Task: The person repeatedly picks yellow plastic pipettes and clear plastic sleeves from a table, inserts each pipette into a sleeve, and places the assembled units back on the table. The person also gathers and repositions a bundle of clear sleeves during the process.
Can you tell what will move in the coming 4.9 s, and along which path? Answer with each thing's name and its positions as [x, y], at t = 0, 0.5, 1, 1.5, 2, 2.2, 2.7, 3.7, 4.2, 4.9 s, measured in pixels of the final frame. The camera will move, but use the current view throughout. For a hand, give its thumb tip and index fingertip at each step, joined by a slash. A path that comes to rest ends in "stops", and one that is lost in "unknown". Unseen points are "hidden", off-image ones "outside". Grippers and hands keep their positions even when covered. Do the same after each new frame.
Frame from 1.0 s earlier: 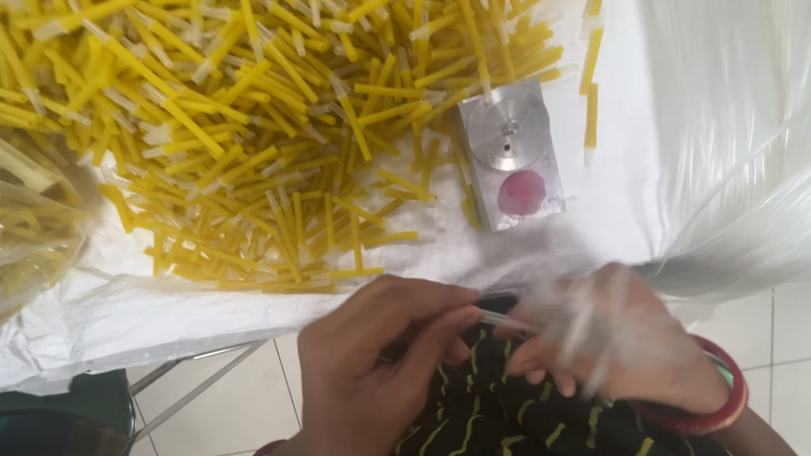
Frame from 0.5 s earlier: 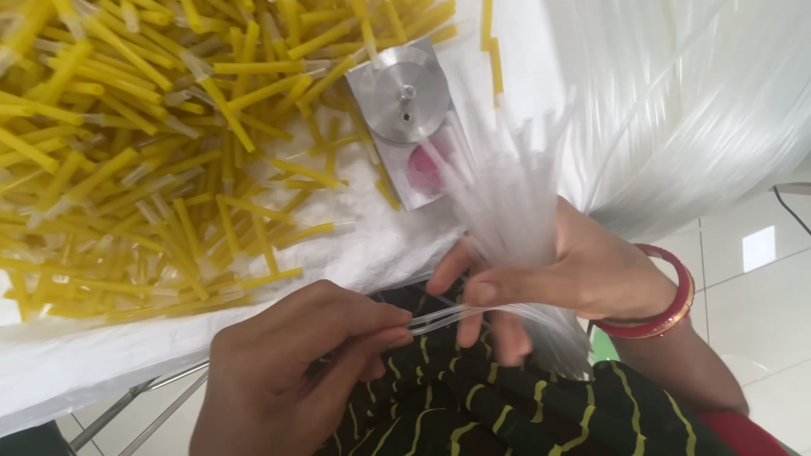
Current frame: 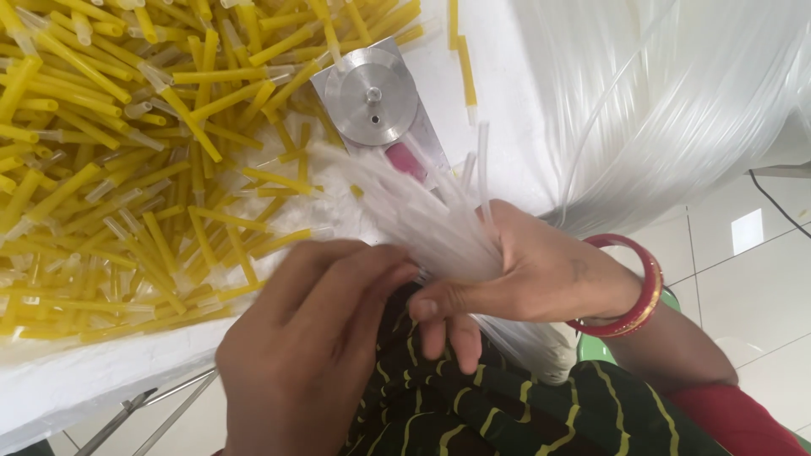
bundle of clear plastic sleeves: [454, 241] [447, 216] [494, 255] [599, 233] [544, 204] [545, 206] [518, 309] [515, 255] [471, 349] [563, 217]
yellow pipette with clear tip: [285, 239] [285, 239] [285, 239] [285, 261] [317, 252] [331, 249] [365, 277] [397, 289] [391, 267] [383, 240]
yellow pipette with clear tip: [279, 180] [279, 180] [279, 180] [279, 180] [279, 180] [279, 180] [279, 180] [279, 180] [279, 180] [295, 259]
left hand: [399, 274]/[392, 245] [487, 346]/[482, 316] [360, 374]/[365, 327] [252, 308]/[254, 264] [257, 273]/[256, 237] [305, 300]/[325, 247] [357, 283]/[339, 264] [365, 305]/[360, 273] [377, 371]/[375, 334] [269, 277]/[262, 238]
right hand: [422, 302]/[395, 281] [401, 287]/[391, 289] [456, 326]/[430, 306] [510, 249]/[521, 240] [467, 218]/[477, 189] [457, 233]/[457, 193] [422, 290]/[409, 247] [442, 290]/[436, 299] [463, 327]/[440, 294] [471, 235]/[466, 214]

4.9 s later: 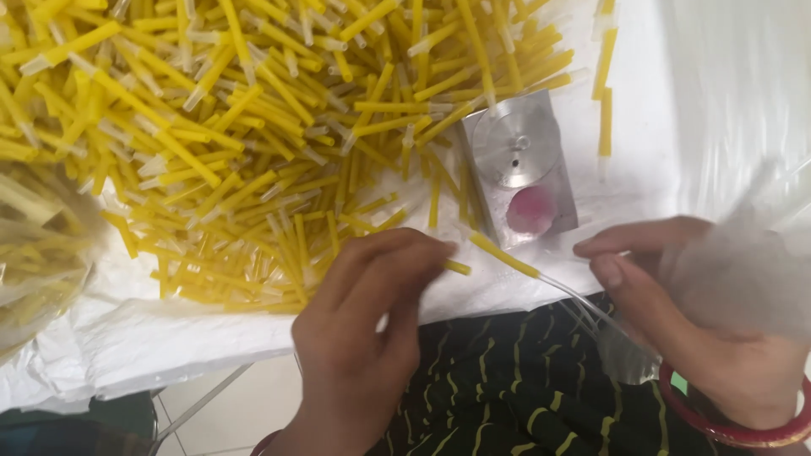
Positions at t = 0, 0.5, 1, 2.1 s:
bundle of clear plastic sleeves: [735, 279] [663, 351] [678, 368] [659, 353]
yellow pipette with clear tip: [502, 255] [461, 274] hidden [449, 284]
yellow pipette with clear tip: [454, 266] [499, 362] [504, 312] hidden
left hand: [419, 275]/[431, 241] [498, 346]/[485, 323] [497, 319]/[491, 300] [505, 337]/[522, 317]
right hand: [613, 273]/[609, 251] [531, 322]/[532, 305] [549, 320]/[545, 301] [536, 319]/[522, 314]

